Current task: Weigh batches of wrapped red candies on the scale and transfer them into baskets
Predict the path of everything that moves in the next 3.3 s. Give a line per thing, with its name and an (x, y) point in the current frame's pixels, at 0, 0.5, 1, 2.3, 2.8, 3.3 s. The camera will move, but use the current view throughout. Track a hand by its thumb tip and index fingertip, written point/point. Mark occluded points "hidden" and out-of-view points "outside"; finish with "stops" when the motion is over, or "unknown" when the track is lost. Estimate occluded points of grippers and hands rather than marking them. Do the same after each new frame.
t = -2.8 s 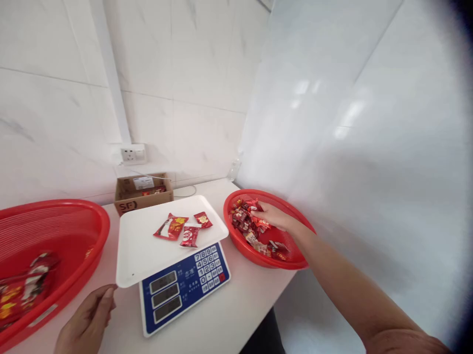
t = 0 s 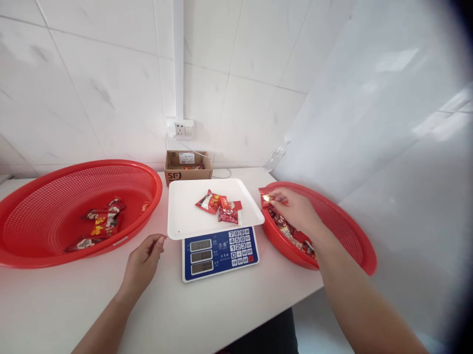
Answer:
small red candy packet: (267, 198) (320, 229) (327, 236) (267, 218) (267, 211) (247, 196)
red candy packet with white edge: (228, 215) (228, 215) (228, 215) (247, 212) hidden hidden
right hand: (274, 202)/(270, 198) (308, 225)/(311, 218) (329, 227)/(334, 224) (263, 216)/(257, 218) (263, 212)/(264, 199) (245, 201)/(245, 186)

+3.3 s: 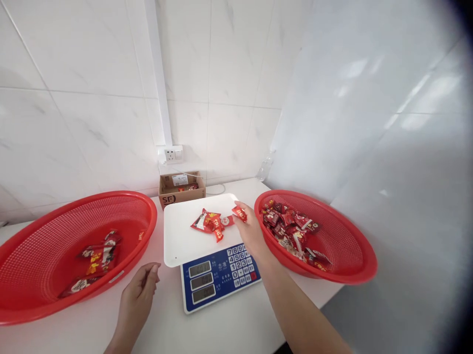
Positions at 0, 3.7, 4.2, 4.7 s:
right hand: (237, 217)/(236, 202) (316, 218)/(315, 218) (314, 245)/(302, 236) (269, 219)/(272, 210)

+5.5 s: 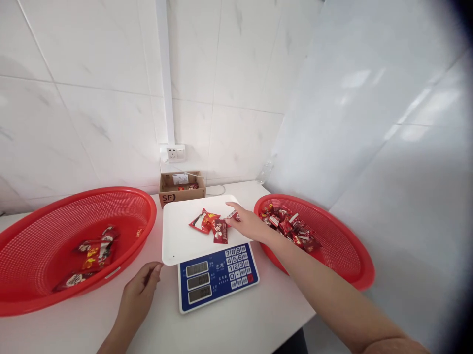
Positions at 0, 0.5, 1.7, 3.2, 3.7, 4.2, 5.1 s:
red and white lettered candy packet: (234, 216) (239, 220) (230, 228) stops
right hand: (227, 221)/(225, 204) (234, 225)/(231, 205) (272, 255)/(271, 238) unknown

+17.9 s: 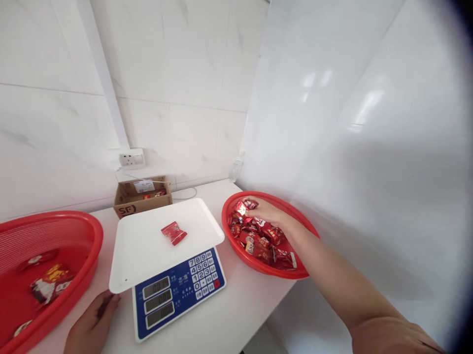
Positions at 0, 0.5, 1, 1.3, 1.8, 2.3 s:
long dark red candy packet: hidden (210, 231) (190, 238) (160, 256) stops
shiny red candy packet: (243, 208) (197, 215) (191, 221) (187, 227) (190, 232) (194, 232)
right hand: (246, 214)/(240, 203) (193, 225)/(191, 215) (181, 230)/(175, 223) (177, 239)/(168, 227) (183, 231)/(177, 211) (255, 257)/(251, 245)

